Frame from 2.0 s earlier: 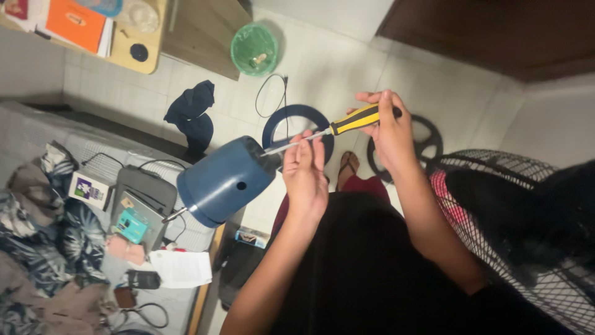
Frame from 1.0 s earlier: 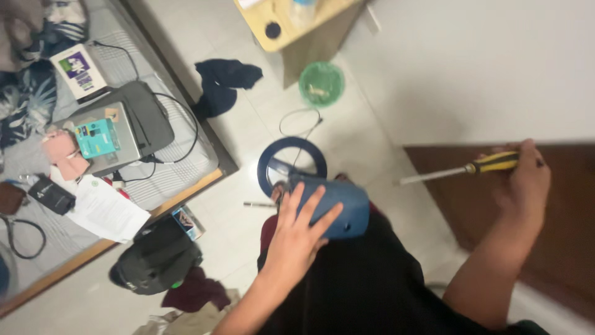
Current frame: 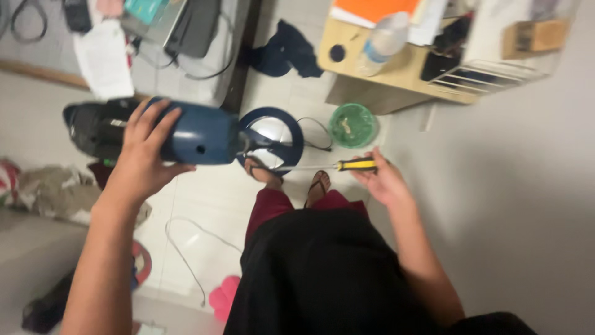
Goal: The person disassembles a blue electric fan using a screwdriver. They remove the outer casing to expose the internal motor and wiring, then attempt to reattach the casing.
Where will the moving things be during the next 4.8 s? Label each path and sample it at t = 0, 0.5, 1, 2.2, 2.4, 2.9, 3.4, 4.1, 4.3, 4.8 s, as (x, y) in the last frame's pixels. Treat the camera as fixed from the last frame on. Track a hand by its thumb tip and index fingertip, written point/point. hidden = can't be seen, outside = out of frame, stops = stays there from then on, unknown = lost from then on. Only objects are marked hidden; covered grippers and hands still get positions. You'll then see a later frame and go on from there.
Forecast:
yellow and black screwdriver: (340, 166) (352, 180) (316, 128) (302, 177) (300, 179) (296, 170) (265, 140) (254, 150) (250, 146) (249, 144)
blue motor casing: (197, 135) (194, 136) (194, 136) (194, 136) (194, 136) (186, 148) (204, 152) stops
blue stand fan with motor: (244, 141) (243, 146) (243, 146) (243, 146) (243, 146) (241, 148) (252, 153) (252, 142) (255, 138) (257, 137)
left hand: (193, 173)/(181, 111) (344, 198)/(332, 169) (314, 136)/(309, 131) (236, 193)/(157, 184) (234, 176)/(147, 157) (222, 175)/(147, 151) (234, 188)/(150, 173) (162, 176)/(166, 159) (141, 172)/(160, 153) (160, 147)/(175, 138)
right hand: (378, 151)/(368, 156) (375, 156)/(364, 165) (400, 74)/(401, 75) (311, 189)/(303, 170) (308, 190)/(300, 171) (309, 182)/(300, 161) (252, 181)/(255, 141) (235, 188)/(245, 133) stops

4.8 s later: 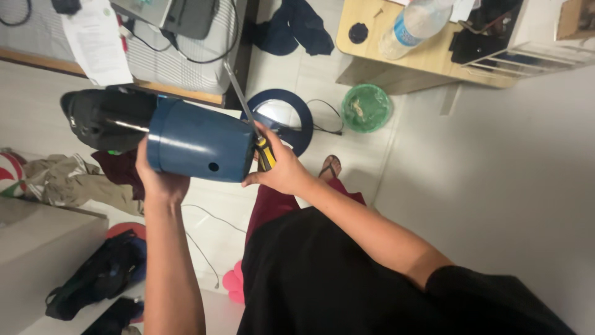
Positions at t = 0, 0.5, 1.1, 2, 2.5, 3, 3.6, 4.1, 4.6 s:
yellow and black screwdriver: (258, 135) (254, 132) (261, 127) (273, 63) (267, 57) (255, 60) (249, 60) (263, 56) (273, 72)
blue motor casing: (205, 142) (209, 132) (227, 123) (281, 112) (275, 106) (266, 107) (257, 115) (260, 112) (262, 122)
blue stand fan with motor: (263, 126) (261, 129) (251, 159) (257, 124) (257, 109) (252, 109) (251, 109) (255, 107) (256, 112)
left hand: (149, 132)/(167, 122) (140, 133)/(167, 119) (162, 141)/(178, 127) (166, 138)/(193, 116) (178, 115)/(189, 109) (166, 116)/(181, 105) (170, 159)/(162, 87) (174, 163)/(157, 86) (172, 168)/(149, 93)
right hand: (242, 183)/(254, 118) (242, 179)/(253, 116) (245, 166)/(256, 116) (269, 157)/(271, 131) (278, 154)/(281, 126) (262, 156)/(275, 128) (253, 159)/(270, 127) (265, 154)/(280, 124) (268, 162)/(280, 127)

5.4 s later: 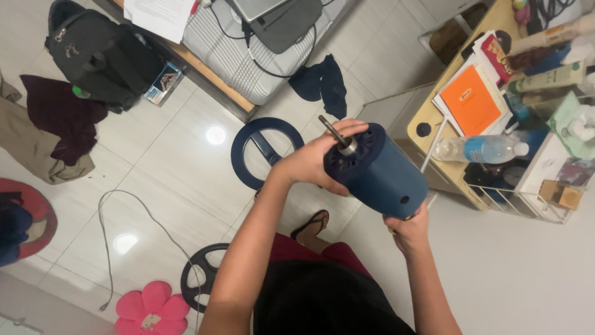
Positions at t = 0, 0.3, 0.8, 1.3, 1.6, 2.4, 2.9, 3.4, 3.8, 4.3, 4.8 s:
yellow and black screwdriver: (430, 153) (429, 156) (414, 172) (425, 193) (419, 201) (395, 212) (372, 203) (375, 172) (375, 174) (376, 177) (381, 180)
blue motor casing: (387, 179) (385, 179) (379, 190) (397, 209) (391, 213) (355, 213) (351, 190) (374, 194) (376, 198) (379, 202) (387, 203)
blue stand fan with motor: (351, 154) (349, 151) (359, 162) (365, 163) (338, 154) (289, 168) stops
left hand: (346, 198)/(367, 128) (343, 195)/(367, 129) (338, 193)/(360, 124) (336, 194)/(348, 114) (312, 152)/(302, 102) (362, 199)/(347, 187) (353, 170)/(341, 169) (370, 179)/(369, 176) (371, 181)/(373, 183) (380, 185)/(371, 189) (387, 187)/(375, 193)
right hand: (385, 220)/(400, 187) (380, 221)/(398, 192) (382, 224)/(388, 206) (414, 246)/(402, 233) (404, 247)/(397, 242) (399, 214)/(392, 206) (371, 193)/(365, 184) (385, 173)/(386, 171) (380, 168)/(384, 164) (381, 171)/(381, 165) (367, 168)/(364, 163)

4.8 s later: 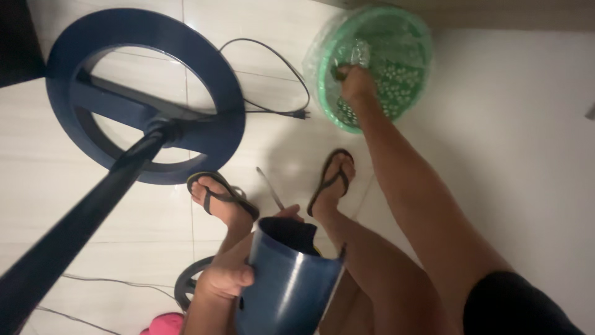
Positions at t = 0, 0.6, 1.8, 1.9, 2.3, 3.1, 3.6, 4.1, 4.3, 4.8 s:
yellow and black screwdriver: (278, 202) (281, 195) outside outside outside outside outside outside outside outside
blue motor casing: (290, 279) (294, 270) outside outside outside outside outside outside outside outside
left hand: (243, 276)/(295, 215) (247, 268)/(308, 210) outside outside outside outside outside outside outside outside
right hand: (347, 80)/(338, 70) (350, 81)/(352, 82) outside outside outside outside outside unknown

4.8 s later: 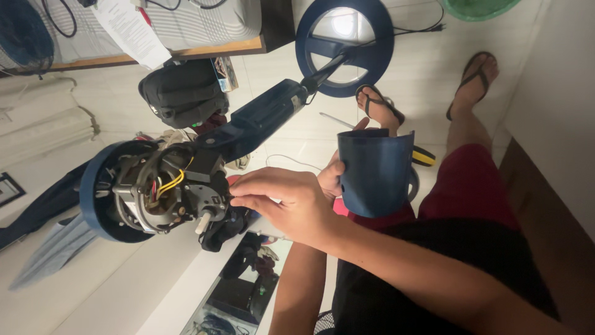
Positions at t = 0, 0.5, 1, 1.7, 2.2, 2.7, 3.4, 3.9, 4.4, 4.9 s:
yellow and black screwdriver: (418, 155) (416, 154) (409, 157) (407, 165) (404, 163) (403, 165) (391, 175) (385, 175) (379, 176) (373, 177)
blue motor casing: (375, 173) (371, 173) (367, 174) (366, 175) (364, 174) (366, 171) (364, 178) (344, 193) (335, 182) (334, 178)
small metal screw: (229, 197) (228, 191) (231, 190) (238, 194) (240, 192) (247, 193) (258, 193) (269, 168) (275, 161) (281, 155)
left hand: (339, 166)/(367, 123) (335, 165)/(363, 122) (334, 168)/(362, 127) (307, 177)/(331, 150) (304, 176)/(328, 156) (301, 167)/(322, 153) (328, 179)/(331, 149) (311, 177)/(328, 148) (305, 172)/(328, 145) (300, 169)/(319, 134)
right hand: (237, 201)/(236, 188) (243, 196)/(233, 183) (241, 195)/(238, 181) (247, 202)/(244, 189) (249, 197)/(246, 190) (255, 191)/(250, 197) (270, 203)/(267, 191) (276, 158)/(277, 182) (273, 160)/(274, 151) (283, 146)/(283, 165)

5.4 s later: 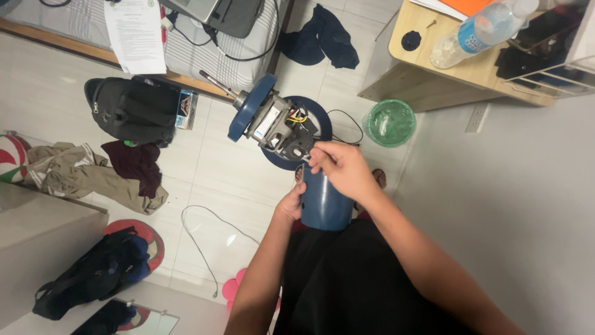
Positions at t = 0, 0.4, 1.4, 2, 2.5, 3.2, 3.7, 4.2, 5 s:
yellow and black screwdriver: hidden hidden hidden (359, 196) (360, 195) (363, 194) (365, 193) (336, 198) hidden
blue motor casing: (326, 198) (326, 196) (331, 201) (327, 197) (326, 196) (328, 195) (330, 194) (306, 204) (367, 130)
small metal screw: (316, 150) (318, 148) (306, 147) (323, 146) (328, 137) (332, 137) (334, 137) (314, 142) hidden
left hand: (304, 184)/(318, 170) (301, 182)/(313, 165) (309, 185)/(322, 173) (303, 184)/(320, 173) (302, 185)/(322, 166) (304, 182)/(322, 170) (306, 182)/(329, 161) (285, 194)/(303, 188) (369, 116)/(354, 112)
right hand: (315, 153)/(310, 154) (319, 145)/(321, 157) (312, 136)/(307, 148) (327, 142)/(321, 148) (323, 149)/(322, 135) (336, 134)/(327, 144) (336, 137)/(330, 139) (432, 142)/(423, 139) (381, 110)/(374, 116)

